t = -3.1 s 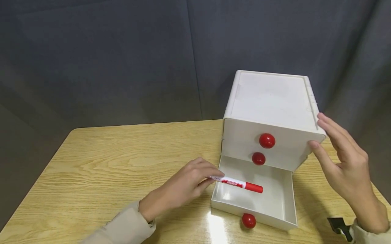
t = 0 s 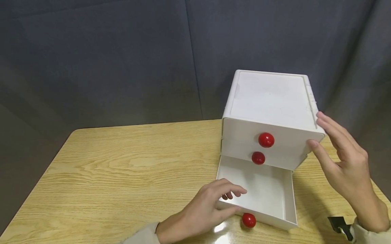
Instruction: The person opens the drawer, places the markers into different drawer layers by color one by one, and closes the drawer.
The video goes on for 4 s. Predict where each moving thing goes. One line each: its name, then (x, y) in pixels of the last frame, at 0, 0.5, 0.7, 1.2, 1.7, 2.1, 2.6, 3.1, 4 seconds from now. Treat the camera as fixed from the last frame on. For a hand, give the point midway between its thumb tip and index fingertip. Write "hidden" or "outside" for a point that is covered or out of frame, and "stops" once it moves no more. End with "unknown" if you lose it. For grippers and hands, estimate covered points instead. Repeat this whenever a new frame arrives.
white plastic drawer with red knob: (255, 197) (255, 197) (255, 197) (255, 197) (255, 193) (255, 191) (255, 187) (256, 181) hidden
left hand: (241, 197) (248, 214) (249, 217) (248, 216) (248, 209) (249, 206) (249, 200) (250, 190) unknown

